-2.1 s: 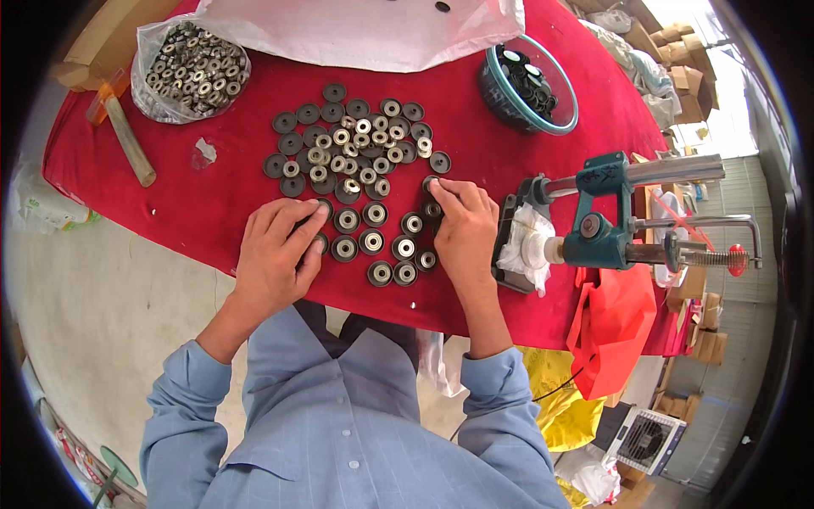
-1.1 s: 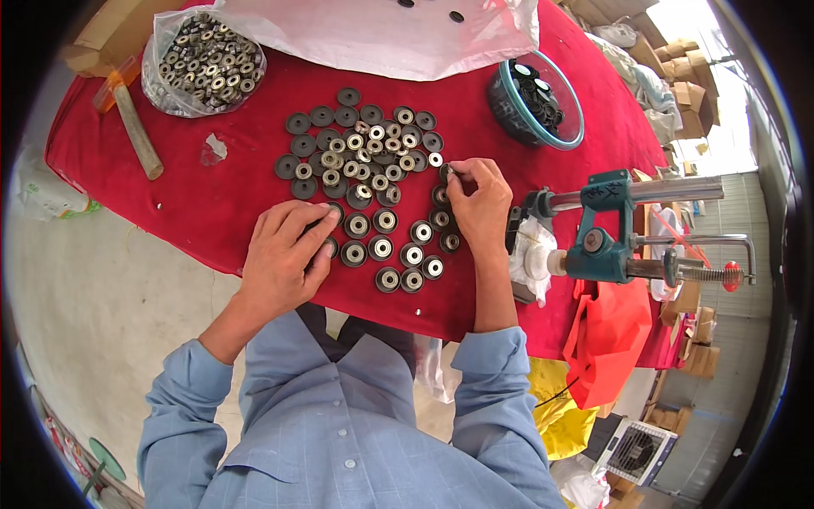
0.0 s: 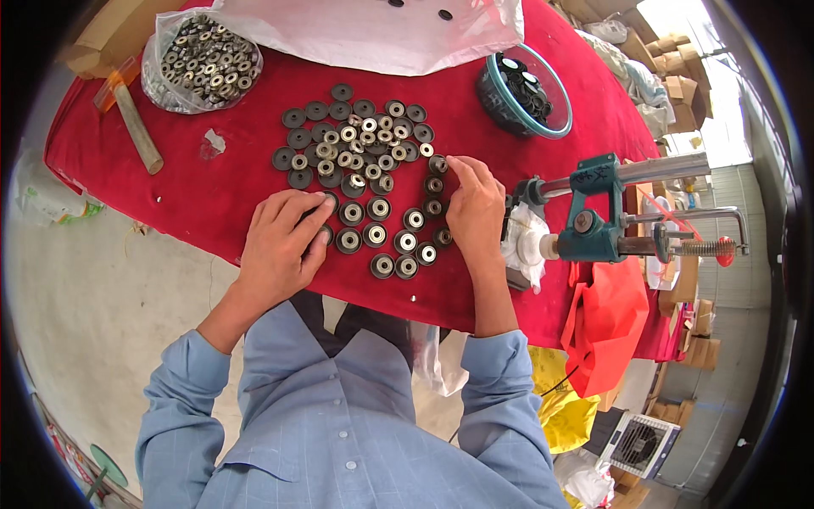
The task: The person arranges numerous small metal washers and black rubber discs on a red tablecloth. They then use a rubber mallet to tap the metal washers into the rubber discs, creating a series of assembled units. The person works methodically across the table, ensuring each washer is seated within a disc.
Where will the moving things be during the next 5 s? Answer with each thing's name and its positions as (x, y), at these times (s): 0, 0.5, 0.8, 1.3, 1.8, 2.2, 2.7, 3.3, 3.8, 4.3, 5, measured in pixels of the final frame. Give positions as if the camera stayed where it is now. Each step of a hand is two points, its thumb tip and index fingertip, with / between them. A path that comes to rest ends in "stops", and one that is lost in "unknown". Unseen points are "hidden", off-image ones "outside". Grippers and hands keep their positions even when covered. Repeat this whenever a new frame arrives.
silver metal washer: (426, 150) (426, 150) (426, 150) (425, 148) (424, 133) (421, 131) hidden hidden hidden hidden hidden
silver metal washer: (394, 109) (394, 109) (394, 109) (394, 109) (394, 109) (394, 109) (394, 109) (394, 109) (397, 107) (419, 115) (415, 115)
right hand: (456, 187)/(448, 163) (444, 191)/(439, 162) (447, 190)/(439, 163) (422, 159)/(427, 146) (424, 138)/(429, 130) (435, 150)/(424, 133) (428, 144)/(427, 127) (406, 114)/(408, 99) (399, 113)/(399, 103) (423, 118)/(425, 111) (427, 134)/(418, 118)

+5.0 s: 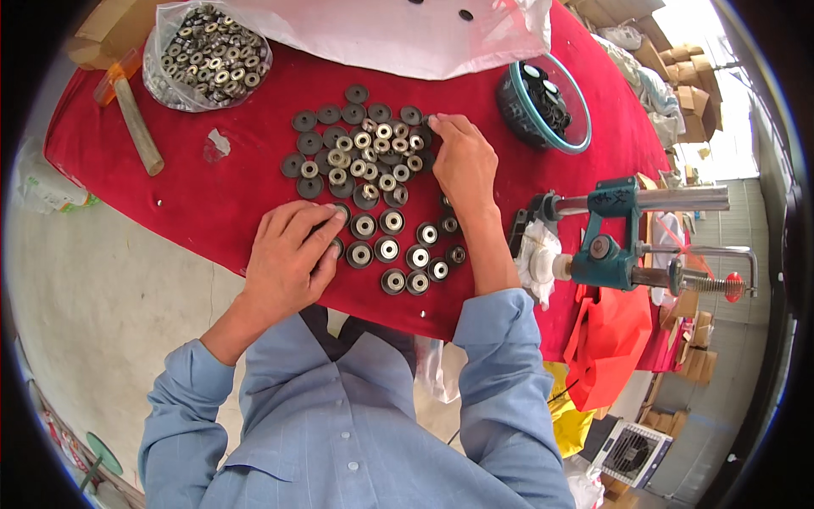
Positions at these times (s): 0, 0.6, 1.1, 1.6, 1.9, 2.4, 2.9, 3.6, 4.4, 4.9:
silver metal washer: (431, 121) (436, 124) (459, 163) stops
black rubber disc: (429, 123) (436, 126) (458, 164) stops
left hand: (325, 250)/(342, 216) (328, 246)/(340, 215) (324, 240)/(336, 211) (259, 257)/(262, 234) (248, 313)/(256, 313) (251, 368)/(253, 368) (240, 329)/(240, 327) (258, 313)/(247, 315) (334, 245)/(336, 234) (348, 236)/(358, 203)
right hand: (442, 141)/(433, 123) (442, 131)/(434, 116) (491, 223)/(497, 201) (427, 284)/(455, 260) (428, 344)/(424, 341) (382, 401)/(379, 402) (388, 378)/(388, 380) (418, 289)/(419, 277) (393, 231)/(387, 193) (390, 242)/(389, 199)

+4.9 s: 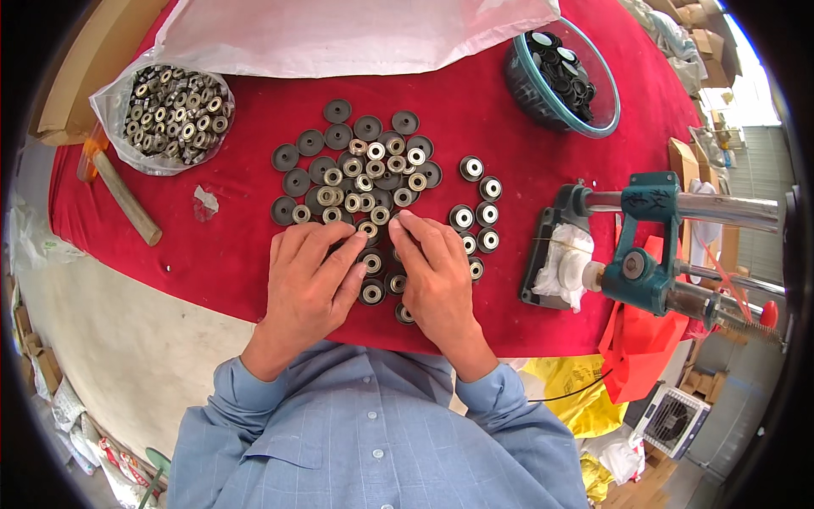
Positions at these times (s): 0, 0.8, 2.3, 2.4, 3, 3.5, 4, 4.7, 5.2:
silver metal washer: (380, 215) (380, 215) (403, 215) (402, 216) (339, 228) stops
silver metal washer: (301, 214) (301, 214) (330, 220) (327, 221) (305, 234) (311, 231) (307, 226) (309, 231) hidden
silver metal washer: (332, 215) (332, 215) (332, 215) (332, 215) (332, 215) (332, 215) (332, 215) (332, 215) (309, 212)
left hand: (358, 269)/(361, 237) (366, 274)/(370, 239) (333, 226)/(330, 210) (329, 226)/(325, 209) (310, 242)/(303, 229) (314, 241)/(310, 227) (305, 246)/(308, 222) (289, 259)/(310, 228) (296, 215)/(294, 198)
right hand: (405, 264)/(396, 221) (405, 273)/(398, 225) (406, 223)/(409, 206) (403, 225)/(407, 208) (345, 236)/(339, 217) (353, 257)/(341, 226) (350, 255)/(338, 224) (308, 378)/(314, 370) (310, 370)/(314, 361)

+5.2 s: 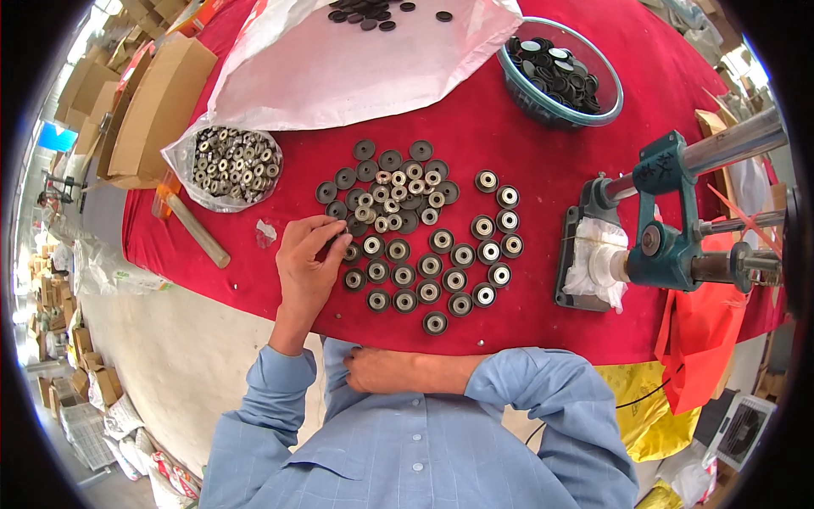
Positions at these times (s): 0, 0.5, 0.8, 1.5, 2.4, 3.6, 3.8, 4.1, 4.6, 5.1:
silver metal washer: (345, 230) (326, 241) stops
left hand: (344, 239)/(340, 225) (323, 245)/(318, 231) (330, 247)/(329, 235) (330, 258)/(334, 240) (324, 220)/(320, 206) (330, 243)/(332, 213) (333, 239)/(333, 212) (336, 230)/(338, 209) (336, 236)/(336, 211) (324, 225)/(327, 201)
right hand: (364, 384)/(369, 376) (364, 385)/(367, 380) (367, 385)/(369, 377) (366, 383)/(365, 376) (365, 378)/(367, 373) (365, 379)/(365, 374) (371, 373)/(374, 366) (370, 370)/(371, 365) stops

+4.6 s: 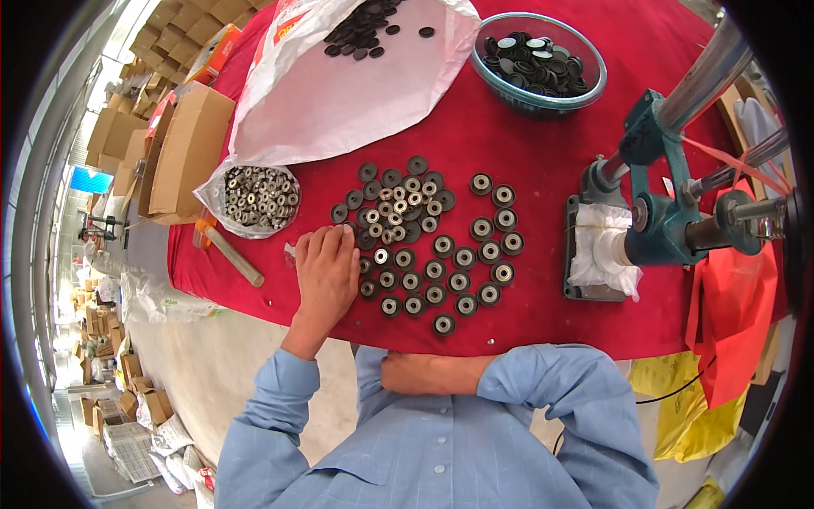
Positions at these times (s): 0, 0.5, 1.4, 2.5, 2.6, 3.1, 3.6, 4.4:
silver metal washer: hidden hidden hidden (376, 214) (376, 214) (376, 217) (326, 211) (338, 212)
left hand: (353, 252)/(350, 230) (340, 243)/(341, 221) (366, 240)/(362, 223) (368, 262)/(369, 240) (366, 260)/(369, 238) (372, 228)/(372, 212) (327, 219)/(322, 204) (328, 239)/(342, 212)

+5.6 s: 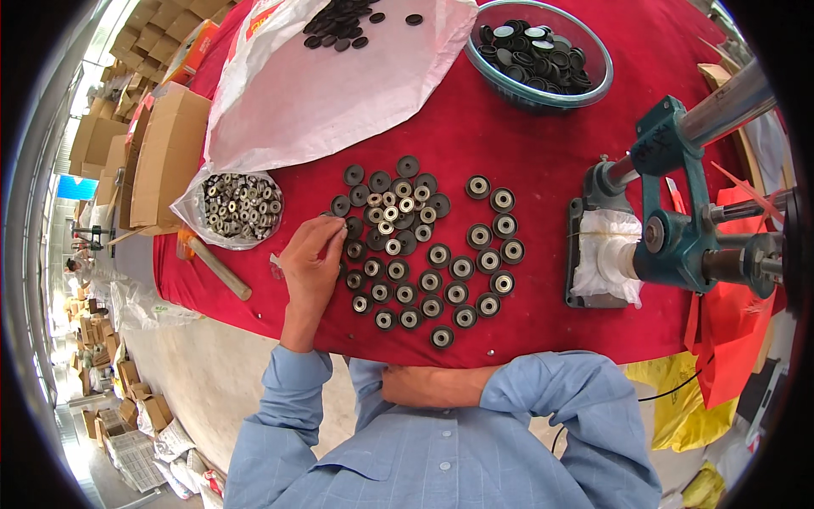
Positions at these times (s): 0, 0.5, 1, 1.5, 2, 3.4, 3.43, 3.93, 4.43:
silver metal washer: hidden hidden (377, 215) (377, 215) (376, 221) (340, 204) (341, 201) (339, 204) (338, 207)
left hand: (342, 233)/(340, 221) (344, 243)/(353, 225) (341, 261)/(356, 232) (366, 242)/(376, 217) (369, 228)/(372, 212) (321, 238)/(337, 207) (322, 237)/(338, 206) (371, 216)/(372, 195) (360, 205)/(355, 188)

